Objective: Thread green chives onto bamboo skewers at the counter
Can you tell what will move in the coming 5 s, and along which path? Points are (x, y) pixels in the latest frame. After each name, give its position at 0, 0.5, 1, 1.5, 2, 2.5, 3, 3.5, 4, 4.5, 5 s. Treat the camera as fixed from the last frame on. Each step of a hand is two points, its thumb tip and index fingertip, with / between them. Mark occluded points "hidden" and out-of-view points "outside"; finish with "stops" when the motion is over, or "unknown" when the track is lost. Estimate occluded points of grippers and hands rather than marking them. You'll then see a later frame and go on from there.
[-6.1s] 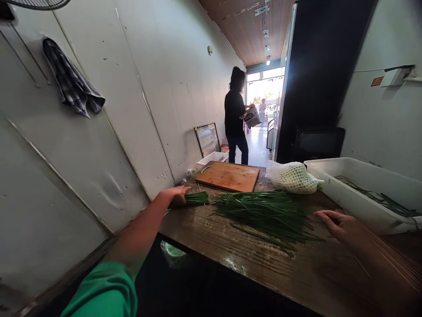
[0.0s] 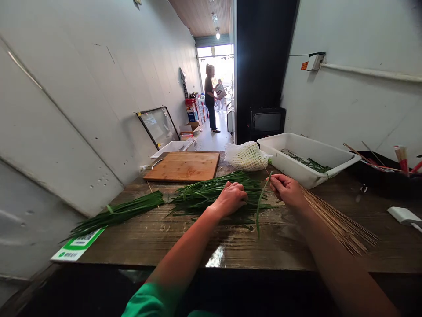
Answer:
bamboo skewer: (269, 175) (254, 186) (255, 186) (256, 186) (255, 186) (255, 187) (265, 177) (309, 159) (258, 186) (256, 187) (255, 187)
green chive leaf: (259, 204) (250, 211) (250, 211) (250, 211) (249, 211) (250, 209) (252, 201) (299, 192) (249, 222) stops
green chive leaf: hidden (234, 189) (235, 189) (235, 189) (236, 189) (248, 199) hidden hidden hidden hidden hidden
left hand: (246, 204)/(246, 204) (241, 180)/(242, 177) (240, 176)/(241, 176) (240, 177)/(240, 176) (240, 180)/(243, 178) (252, 191)/(256, 189) (247, 196)/(246, 196) (242, 206)/(242, 205) (236, 181)/(240, 180) (236, 175)/(235, 173) (237, 173)/(236, 172)
right hand: (269, 177)/(268, 181) (258, 189)/(256, 194) (259, 190)/(256, 193) (259, 189)/(255, 193) (259, 190)/(256, 194) (258, 190)/(256, 194) (268, 181)/(267, 186) (305, 167)/(301, 169) (262, 189)/(264, 197) (259, 190)/(259, 197) (258, 190)/(257, 194)

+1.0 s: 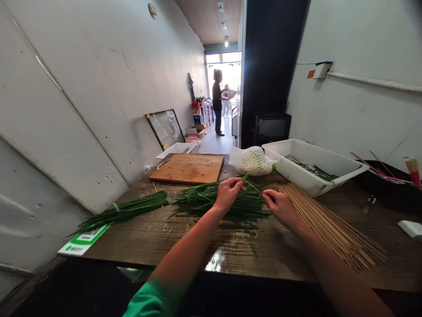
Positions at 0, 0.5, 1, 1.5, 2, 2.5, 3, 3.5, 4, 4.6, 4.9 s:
bamboo skewer: (259, 191) (259, 191) (258, 191) (259, 192) (270, 183) (315, 166) (262, 192) (260, 192) (258, 192) (263, 187) (264, 187)
green chive leaf: (253, 216) (253, 216) (252, 216) (253, 214) (255, 206) (304, 200) (252, 227) stops
green chive leaf: (238, 193) (238, 193) (240, 193) (251, 204) hidden hidden hidden hidden hidden hidden hidden
left hand: (244, 180)/(245, 181) (244, 181)/(244, 180) (244, 184)/(247, 183) (256, 196)/(260, 194) (250, 201)/(250, 201) (245, 211)/(245, 210) (240, 185)/(244, 185) (241, 179)/(239, 177) (241, 177)/(240, 176) (245, 203)/(246, 204) (247, 197)/(248, 199)
right hand: (263, 195)/(259, 198) (263, 195)/(259, 198) (263, 195)/(259, 199) (262, 195)/(259, 199) (272, 187)/(271, 191) (311, 175)/(307, 176) (265, 195)/(268, 202) (263, 195)/(263, 202) (262, 195)/(260, 199) (267, 191)/(265, 195) (267, 191)/(265, 195)

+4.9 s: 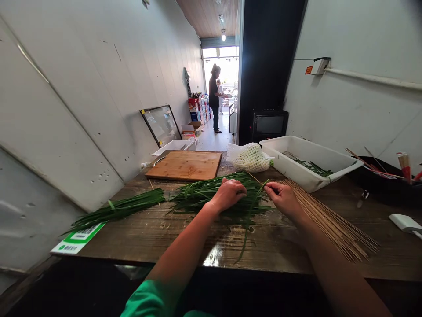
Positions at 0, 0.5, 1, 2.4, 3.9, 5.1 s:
left hand: (245, 194)/(246, 195) (241, 178)/(241, 178) (241, 178)/(241, 178) (240, 178)/(240, 177) (255, 189)/(258, 188) (242, 175)/(243, 178)

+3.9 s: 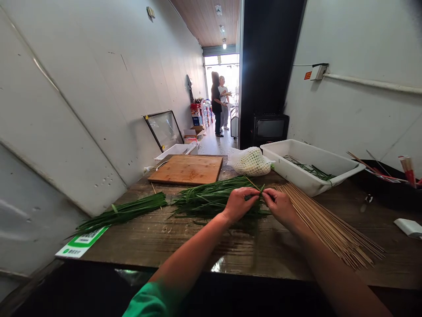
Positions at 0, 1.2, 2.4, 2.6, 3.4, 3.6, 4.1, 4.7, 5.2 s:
left hand: (256, 193)/(259, 192) (243, 179)/(244, 182) (240, 188)/(239, 192) (240, 187)/(240, 188) (239, 201)/(238, 201) (237, 201)/(237, 201) (238, 188)/(239, 187) (241, 183)/(240, 184) (241, 184)/(241, 184)

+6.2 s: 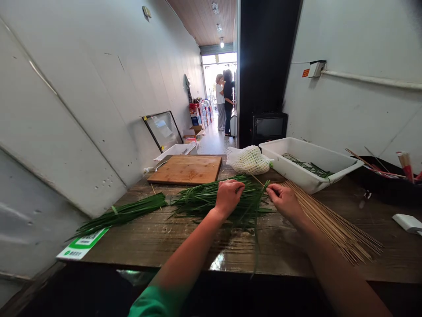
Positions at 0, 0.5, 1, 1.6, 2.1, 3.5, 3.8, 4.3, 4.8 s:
left hand: (246, 188)/(247, 188) (246, 193)/(244, 194) (244, 191)/(244, 193) (241, 181)/(245, 181) (240, 180)/(242, 182) (246, 186)/(246, 187) (245, 194)/(244, 194) (244, 189)/(245, 187) (241, 181)/(243, 184)

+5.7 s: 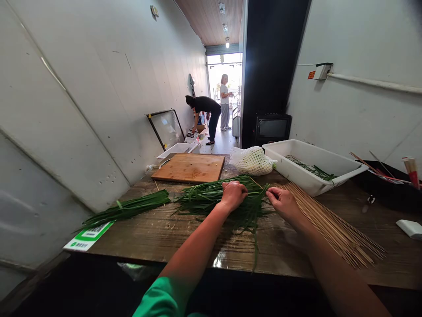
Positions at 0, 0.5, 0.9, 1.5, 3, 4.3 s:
left hand: (246, 194)/(247, 194) (243, 181)/(245, 181) (245, 181)/(247, 180) (246, 180)/(246, 180) (245, 181)/(247, 179) (250, 199)/(251, 195)

